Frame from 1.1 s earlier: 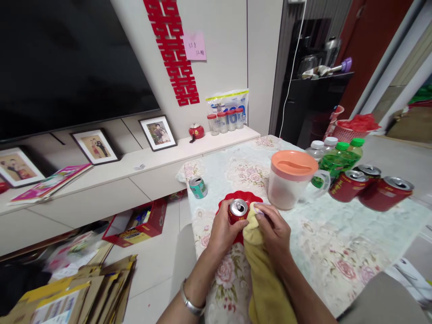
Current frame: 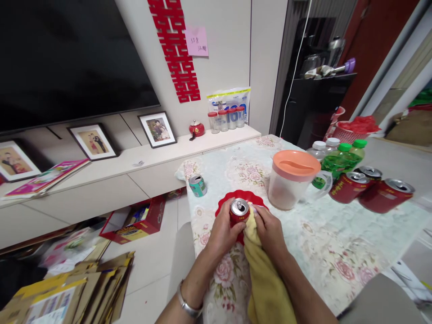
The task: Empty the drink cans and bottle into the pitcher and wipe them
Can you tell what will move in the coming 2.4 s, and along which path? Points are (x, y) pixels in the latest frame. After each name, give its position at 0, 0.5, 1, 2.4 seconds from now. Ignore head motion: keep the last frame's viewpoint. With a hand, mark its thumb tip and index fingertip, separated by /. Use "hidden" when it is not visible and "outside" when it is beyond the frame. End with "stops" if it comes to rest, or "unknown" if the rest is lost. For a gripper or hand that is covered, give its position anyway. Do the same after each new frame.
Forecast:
left hand: (243, 224)/(238, 200) (239, 218)/(232, 194) (236, 216)/(234, 195) (245, 217)/(233, 202)
right hand: (257, 212)/(250, 207) (253, 216)/(247, 216) (250, 217)/(244, 209) (253, 217)/(255, 228)

